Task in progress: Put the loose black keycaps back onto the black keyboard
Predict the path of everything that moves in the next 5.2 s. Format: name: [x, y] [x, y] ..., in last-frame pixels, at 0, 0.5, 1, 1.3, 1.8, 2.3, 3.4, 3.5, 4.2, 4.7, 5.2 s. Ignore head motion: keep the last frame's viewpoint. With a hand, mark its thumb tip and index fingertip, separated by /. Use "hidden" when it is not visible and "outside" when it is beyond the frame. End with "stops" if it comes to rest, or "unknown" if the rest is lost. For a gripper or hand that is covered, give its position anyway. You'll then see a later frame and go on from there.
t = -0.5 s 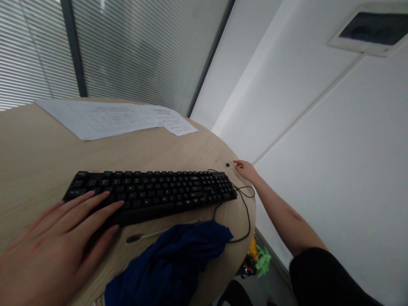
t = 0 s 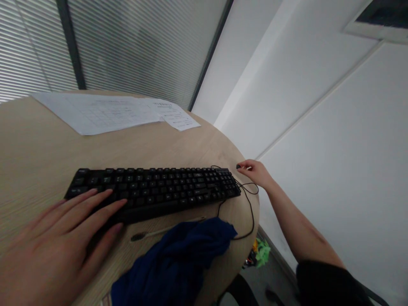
black keyboard: [163, 190] [163, 190] [163, 190] [163, 190] [163, 190] [163, 190] [167, 194] [168, 194] [168, 194] [157, 194] [188, 192]
blue cloth: [172, 262] [172, 262] [172, 262] [172, 262] [172, 262] [172, 262] [172, 262] [172, 262] [168, 277] [206, 183] [102, 212]
right hand: [238, 170]/[237, 166] [237, 195]/[234, 189] [237, 195]/[232, 188] [235, 199]/[231, 188] [219, 180]/[214, 167] [206, 178]/[204, 167] [212, 181]/[210, 169] [214, 185]/[210, 170] [185, 290]/[168, 276] [220, 183]/[203, 172] [85, 215]/[81, 192]

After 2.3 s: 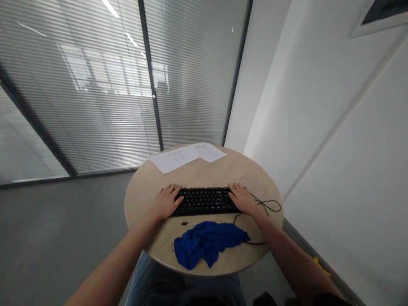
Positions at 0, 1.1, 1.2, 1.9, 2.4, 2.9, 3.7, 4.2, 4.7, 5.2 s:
black keyboard: [205, 201] [203, 203] [203, 202] [205, 204] [198, 203] [214, 202] [212, 200] [202, 202] [203, 200] [209, 200]
blue cloth: [206, 241] [206, 241] [206, 241] [201, 247] [212, 191] [173, 208] [178, 212] [228, 202] [230, 198] [170, 196]
left hand: [183, 197]/[181, 187] [158, 191]/[160, 193] [160, 192]/[162, 194] [160, 192]/[161, 192] [162, 194]/[164, 192] [167, 211]/[165, 197] [170, 212]/[170, 191] [170, 207]/[171, 190] [162, 196]/[165, 187] [159, 192]/[164, 190]
right hand: [230, 194]/[230, 186] [233, 196]/[232, 187] [232, 198]/[230, 187] [209, 256]/[201, 246] [217, 190]/[208, 185] [169, 207]/[167, 198] [171, 199]/[170, 194] [231, 192]/[227, 189] [224, 185]/[223, 183] [156, 214]/[160, 208]

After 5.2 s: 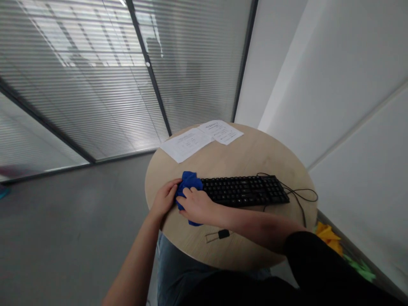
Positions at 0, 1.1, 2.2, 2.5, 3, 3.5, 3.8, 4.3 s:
blue cloth: [190, 189] [204, 215] [269, 188] [289, 188] [299, 235] [246, 225] [242, 226] [250, 228]
left hand: [177, 184]/[181, 181] [185, 178]/[188, 174] [194, 181]/[193, 177] [193, 181]/[193, 176] [192, 181]/[193, 177] [183, 177]/[184, 175] [178, 178]/[180, 176] [173, 171]/[173, 173]
right hand: [179, 210]/[181, 202] [188, 200]/[186, 194] [276, 177]/[272, 167] [300, 176]/[299, 164] [308, 226]/[313, 220] [246, 238]/[241, 223] [246, 231]/[238, 217] [270, 198]/[265, 191]

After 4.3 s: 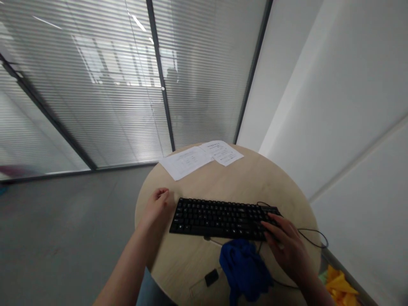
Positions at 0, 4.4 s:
black keyboard: [226, 219] [225, 152]
left hand: [169, 191]/[169, 192] [183, 166]/[185, 164]
right hand: [269, 233]/[263, 224] [251, 186]/[252, 183]

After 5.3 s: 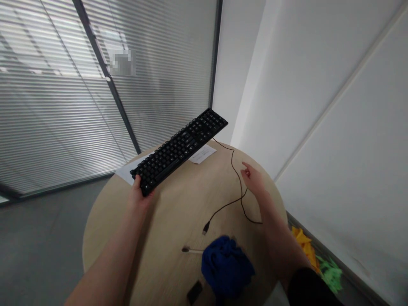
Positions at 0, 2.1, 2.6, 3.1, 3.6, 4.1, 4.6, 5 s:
black keyboard: [182, 148] [218, 166] [223, 160] [246, 166] [249, 176] [246, 178] [241, 180] [241, 180]
left hand: [139, 176]/[142, 172] [189, 175]/[189, 174] [204, 175]/[199, 172] [250, 205]/[244, 200] [243, 216]/[239, 203] [236, 206]/[234, 194] [206, 198]/[208, 190] [190, 243]/[192, 233]
right hand: [243, 170]/[243, 163] [232, 163]/[232, 163] [239, 159]/[229, 161] [248, 164]/[243, 166] [254, 171]/[248, 168] unknown

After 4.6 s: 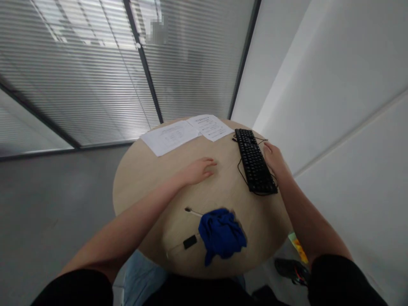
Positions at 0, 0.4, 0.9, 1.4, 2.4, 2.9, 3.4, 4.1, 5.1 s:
blue cloth: [221, 233] [218, 234] [234, 229] [253, 190] [212, 198] [211, 202] [214, 204] stops
wire keycap puller with black grip: [190, 242] [190, 242] [190, 237] [194, 231] [193, 225] stops
left hand: [212, 172]/[216, 165] [190, 204]/[194, 197] [189, 243]/[198, 230] [192, 233]/[200, 218] [183, 227]/[189, 220] [185, 224]/[190, 216] [185, 226]/[189, 216] [184, 222]/[187, 213] [182, 220]/[185, 215]
right hand: [264, 145]/[260, 143] [229, 246]/[214, 214] [244, 228]/[234, 212] [256, 195]/[261, 176] [214, 212]/[208, 196] [212, 208]/[207, 195] [216, 196]/[209, 193] [221, 190]/[214, 188] [221, 189]/[218, 191]

